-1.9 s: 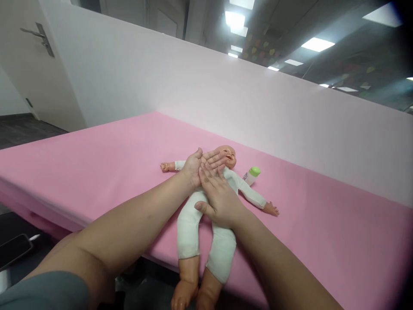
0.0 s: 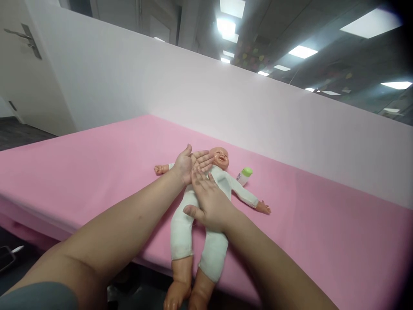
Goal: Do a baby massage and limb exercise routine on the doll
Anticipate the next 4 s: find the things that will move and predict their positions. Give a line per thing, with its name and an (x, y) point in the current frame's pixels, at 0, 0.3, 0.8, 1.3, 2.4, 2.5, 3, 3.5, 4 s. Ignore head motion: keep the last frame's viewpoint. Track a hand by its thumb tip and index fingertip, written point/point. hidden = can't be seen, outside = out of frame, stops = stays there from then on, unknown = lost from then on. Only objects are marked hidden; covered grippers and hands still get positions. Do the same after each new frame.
baby doll in white outfit: (205, 196) (205, 196) (210, 189) (211, 187) (210, 189) (210, 187) (211, 186) (209, 188) (212, 185)
left hand: (190, 145)/(209, 151) (203, 149)/(224, 157) (207, 164)/(210, 168) (208, 169)/(212, 169) (212, 173)/(211, 164) (211, 171)/(210, 163) (209, 172)/(209, 164) (209, 174)/(210, 165) (217, 198)/(231, 196)
right hand: (181, 209)/(190, 171) (191, 195)/(200, 162) (215, 209)/(203, 196) (220, 183)/(223, 170) (222, 186)/(222, 172) (223, 186)/(223, 172) (206, 217)/(198, 194) (220, 181)/(227, 172) (221, 182)/(225, 173)

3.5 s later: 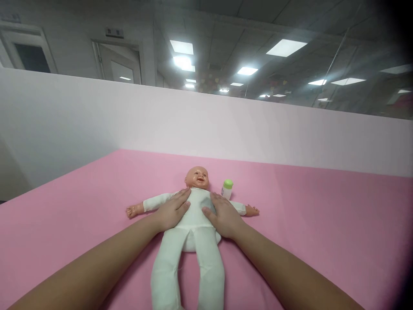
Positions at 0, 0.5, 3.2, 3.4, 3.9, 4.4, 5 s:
left hand: (190, 202)/(191, 190) (199, 232)/(214, 224) (196, 207)/(190, 189) (193, 203)/(189, 189) (190, 200)/(189, 190) (179, 204)/(184, 195) (156, 198)/(147, 193)
right hand: (203, 207)/(210, 193) (205, 207)/(207, 195) (206, 208)/(205, 194) (208, 207)/(207, 196) (196, 231)/(189, 208) (214, 205)/(215, 206) (242, 212)/(249, 209)

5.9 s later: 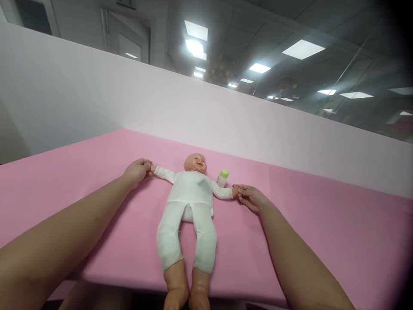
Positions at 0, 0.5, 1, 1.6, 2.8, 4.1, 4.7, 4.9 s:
right hand: (238, 191)/(235, 186) (236, 184)/(239, 190) (237, 189)/(238, 186) (237, 186)/(236, 189) (234, 189)/(235, 191) (238, 191)/(237, 190) (236, 191)/(238, 195) (237, 188)/(236, 195)

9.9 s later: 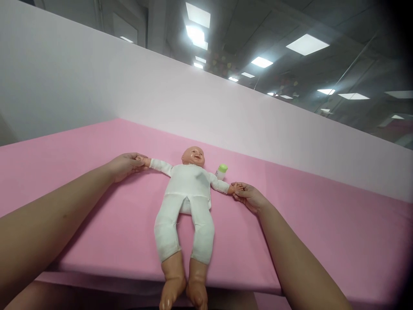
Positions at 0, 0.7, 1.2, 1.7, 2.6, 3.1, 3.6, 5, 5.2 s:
right hand: (235, 191)/(233, 185) (234, 189)/(233, 184) (232, 189)/(233, 190) (235, 185)/(234, 182) (231, 188)/(235, 191) (234, 183)/(232, 186) (237, 189)/(233, 182) (235, 184)/(233, 185) (237, 182)/(237, 181)

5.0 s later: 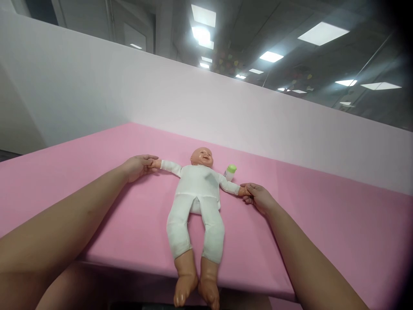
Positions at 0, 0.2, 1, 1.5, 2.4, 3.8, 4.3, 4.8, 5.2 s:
right hand: (244, 185)/(242, 186) (246, 183)/(247, 181) (236, 181)/(242, 180) (217, 191)/(210, 182) (244, 177)/(252, 173) (214, 189)/(205, 183) (240, 176)/(246, 171) unknown

